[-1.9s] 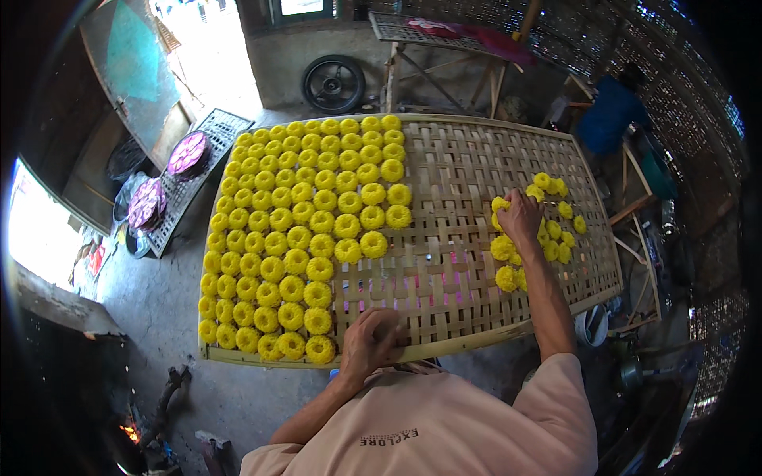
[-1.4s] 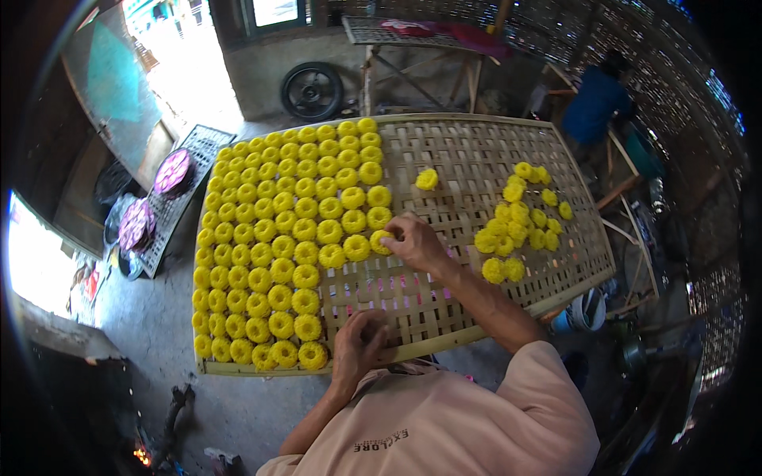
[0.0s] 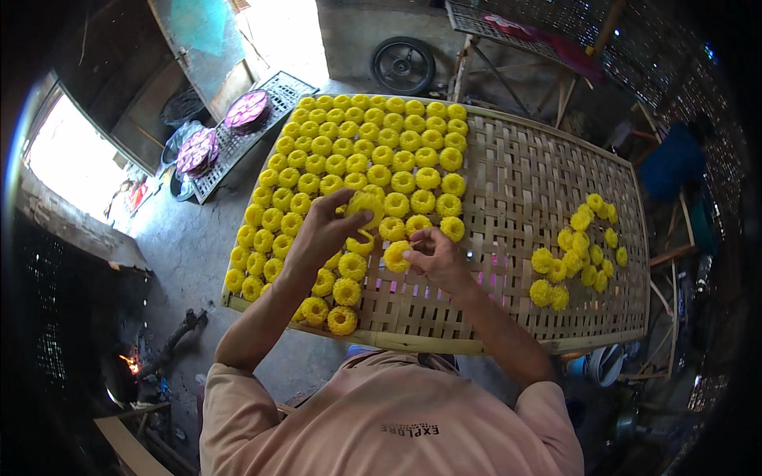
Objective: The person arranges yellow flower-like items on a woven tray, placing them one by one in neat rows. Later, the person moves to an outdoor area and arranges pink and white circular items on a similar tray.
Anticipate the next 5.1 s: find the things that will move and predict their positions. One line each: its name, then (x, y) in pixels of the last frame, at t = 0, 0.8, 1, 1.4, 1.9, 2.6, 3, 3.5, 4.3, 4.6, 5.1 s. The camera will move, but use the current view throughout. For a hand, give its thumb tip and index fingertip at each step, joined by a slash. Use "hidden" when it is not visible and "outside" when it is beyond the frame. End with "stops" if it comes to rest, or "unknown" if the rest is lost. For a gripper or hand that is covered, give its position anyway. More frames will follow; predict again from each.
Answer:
yellow flower-shaped cracker: (364, 208) (375, 280) stops
yellow flower-shaped cracker: (399, 256) (384, 254) stops
yellow flower-shaped cracker: hidden hidden hidden hidden (445, 267) (412, 250) stops
yellow flower-shaped cracker: hidden hidden hidden (546, 270) (477, 258) (440, 250) stops
yellow flower-shaped cracker: hidden hidden hidden hidden hidden hidden (550, 271) (538, 270) (406, 279) (408, 285) (408, 285)
yellow flower-shaped cracker: hidden hidden hidden hidden (560, 297) (560, 297) (556, 297) (545, 306) (438, 278) stops
left hand: (372, 214)/(369, 200) (374, 280)/(375, 260) (432, 283)/(438, 263) (537, 300)/(537, 280) (439, 279)/(445, 257) (405, 271)/(413, 254) (507, 275)/(511, 251) (534, 273)/(530, 258) (393, 273)/(392, 261) (528, 270)/(523, 255) (571, 269)/(568, 250)
right hand: (406, 251)/(412, 237) (511, 255)/(512, 239) (552, 261)/(548, 237) (543, 271)/(547, 255) (481, 267)/(487, 253) (441, 270)/(442, 255) (561, 297)/(569, 294) (542, 317)/(549, 307) (447, 287)/(446, 274) (564, 242)/(575, 232) (598, 242)/(597, 236)

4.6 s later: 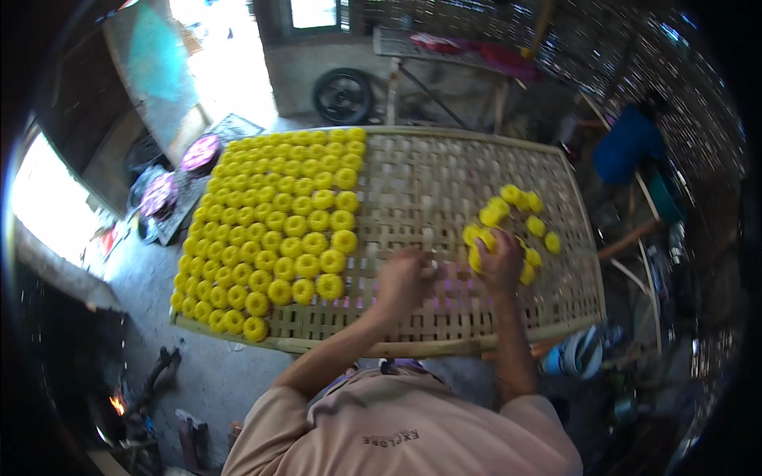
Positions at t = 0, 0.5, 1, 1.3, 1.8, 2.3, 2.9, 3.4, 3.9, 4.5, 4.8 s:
yellow flower-shaped cracker: hidden hidden hidden (485, 281) (280, 321) (282, 319) (284, 308) stops
yellow flower-shaped cracker: hidden (514, 240) (534, 241) (529, 237) (342, 317) (305, 321) stops
yellow flower-shaped cracker: hidden hidden hidden hidden hidden hidden hidden hidden hidden (385, 301) (282, 338)
yellow flower-shaped cracker: hidden hidden hidden hidden hidden hidden hidden hidden hidden (420, 254) (329, 309)
left hand: (437, 273)/(430, 259) (496, 268)/(489, 250) (502, 279)/(506, 264) (484, 294)/(484, 273) (291, 325)/(274, 314) (291, 331)/(278, 314) (290, 320)/(283, 311) (288, 326)/(282, 316) (466, 246)/(460, 236) (397, 304)/(380, 289) (292, 341)/(272, 333)
right hand: (479, 241)/(492, 230) (522, 237)/(523, 232) (549, 242)/(542, 236) (545, 239)/(534, 234) (351, 311)/(350, 289) (311, 315)/(316, 305) (316, 320)/(314, 305) (340, 306)/(339, 292) (499, 239)/(507, 234) (436, 256)/(437, 231) (340, 306)/(343, 297)

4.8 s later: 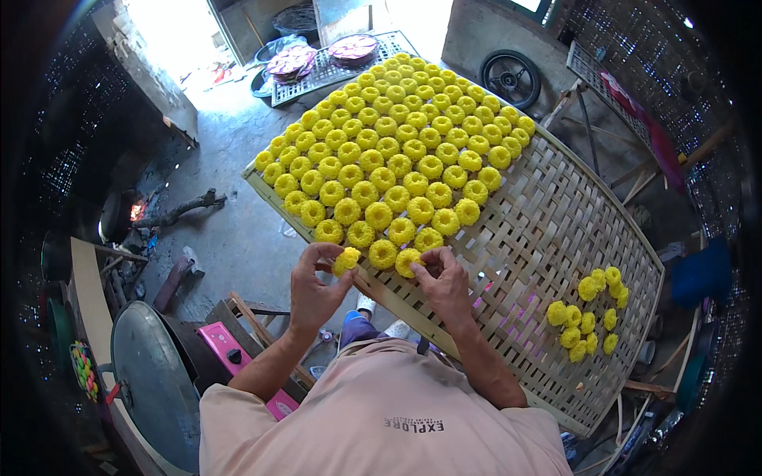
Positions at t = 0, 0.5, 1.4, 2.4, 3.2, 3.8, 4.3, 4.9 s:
yellow flower-shaped cracker: hidden (556, 313) (559, 305) (379, 269) (373, 275) (376, 269) stops
yellow flower-shaped cracker: hidden hidden hidden (573, 320) (573, 320) (566, 314) (398, 289) (398, 287)
left hand: (354, 269)/(340, 250) (353, 274)/(358, 261) (356, 263)/(364, 247) (384, 240)/(387, 228) (381, 244)/(389, 230) (385, 245)/(388, 230) (360, 254)/(359, 240) (394, 268)/(394, 260)
right hand: (417, 265)/(424, 257) (426, 277)/(433, 258) (559, 298)/(567, 290) (382, 286)/(381, 270) (369, 298)/(367, 280) (567, 318)/(576, 308) (404, 287)/(415, 277) (467, 288)/(476, 275)

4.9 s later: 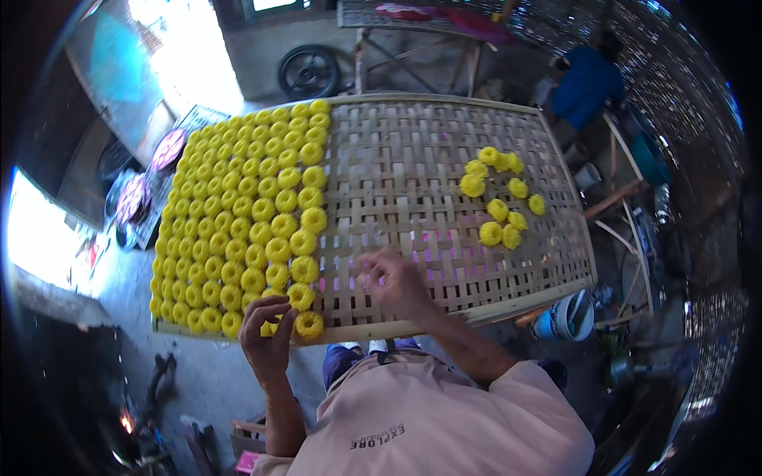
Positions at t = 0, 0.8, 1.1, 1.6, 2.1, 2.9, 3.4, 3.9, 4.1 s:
yellow flower-shaped cracker: (473, 184) (396, 134) (345, 110) stops
yellow flower-shaped cracker: hidden hidden hidden hidden (514, 172) (342, 128) stops
yellow flower-shaped cracker: hidden hidden hidden hidden (483, 178) (363, 206) (338, 153) (342, 143) (340, 143)
left hand: (292, 313)/(286, 307) (313, 291)/(308, 277) (285, 310)/(275, 301) (368, 225)/(366, 208) (477, 186)/(476, 166) (374, 204)/(358, 202) (347, 162)/(330, 147) (357, 193)/(336, 171) (350, 200)/(335, 179)
right hand: (367, 277)/(366, 261) (401, 131)/(398, 129) (346, 109)/(357, 101) (412, 117)/(415, 113) (518, 176)/(513, 160) (344, 121)/(350, 119) (350, 136)/(346, 148) (345, 143)/(346, 138) (337, 142)/(345, 136)

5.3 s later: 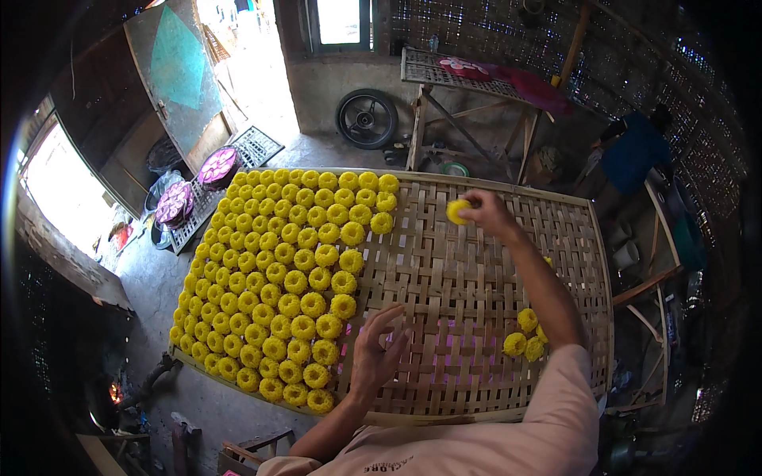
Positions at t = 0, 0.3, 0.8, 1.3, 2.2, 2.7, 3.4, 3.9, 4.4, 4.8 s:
yellow flower-shaped cracker: (458, 211) (409, 184) stops
yellow flower-shaped cracker: hidden (547, 267) (547, 267) (495, 229) (413, 200) stops
yellow flower-shaped cracker: (556, 299) (556, 299) hidden hidden hidden (524, 255) (408, 216) stops
yellow flower-shaped cracker: (571, 316) (571, 316) (571, 316) (571, 316) (571, 316) (571, 316) (571, 316) (566, 316) (432, 251) (375, 238)
left hand: (407, 333)/(402, 308) (401, 346)/(395, 322) (407, 350)/(405, 329) (409, 347)/(404, 330) (408, 344)/(404, 327) (407, 344)/(402, 327) (408, 343)/(403, 325) (406, 343)/(402, 327) (412, 341)/(405, 323) (414, 342)/(405, 323)
right hand: (462, 215)/(463, 203) (408, 179)/(419, 175) (503, 231)/(509, 228) (496, 229)/(501, 216) (525, 256)/(530, 249) (522, 254)/(522, 242) (414, 209)/(422, 206) (573, 316)/(573, 298) (437, 261)/(441, 247) (385, 244)/(381, 235)

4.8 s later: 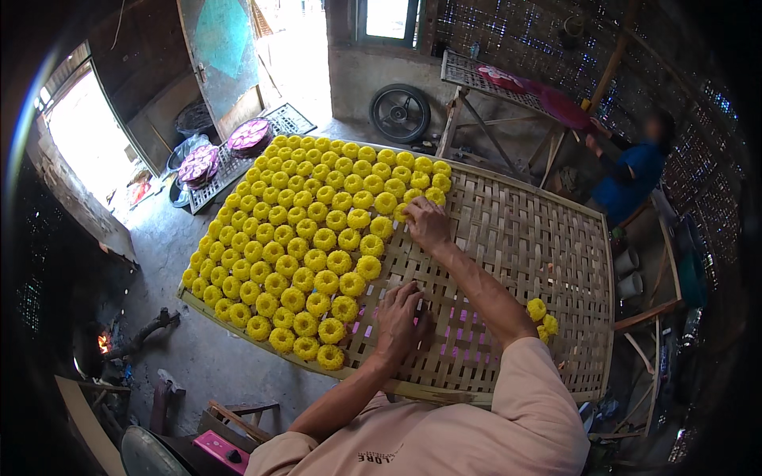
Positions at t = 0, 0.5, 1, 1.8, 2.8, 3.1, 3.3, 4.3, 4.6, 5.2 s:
yellow flower-shaped cracker: hidden hidden (493, 263) (428, 214) stops
yellow flower-shaped cracker: (522, 328) (522, 328) (522, 328) hidden (402, 233) stops
yellow flower-shaped cracker: (528, 330) (528, 330) (528, 330) (528, 330) (528, 330) (528, 330) (528, 330) (424, 234) stops
right hand: (408, 220)/(406, 212) (513, 268)/(513, 260) (496, 261)/(504, 245) (466, 235)/(474, 225) (401, 228)/(413, 222) (399, 226)/(407, 222) (455, 264)/(457, 254) (428, 233)/(440, 226) (432, 231)/(440, 225) (527, 340)/(536, 328)

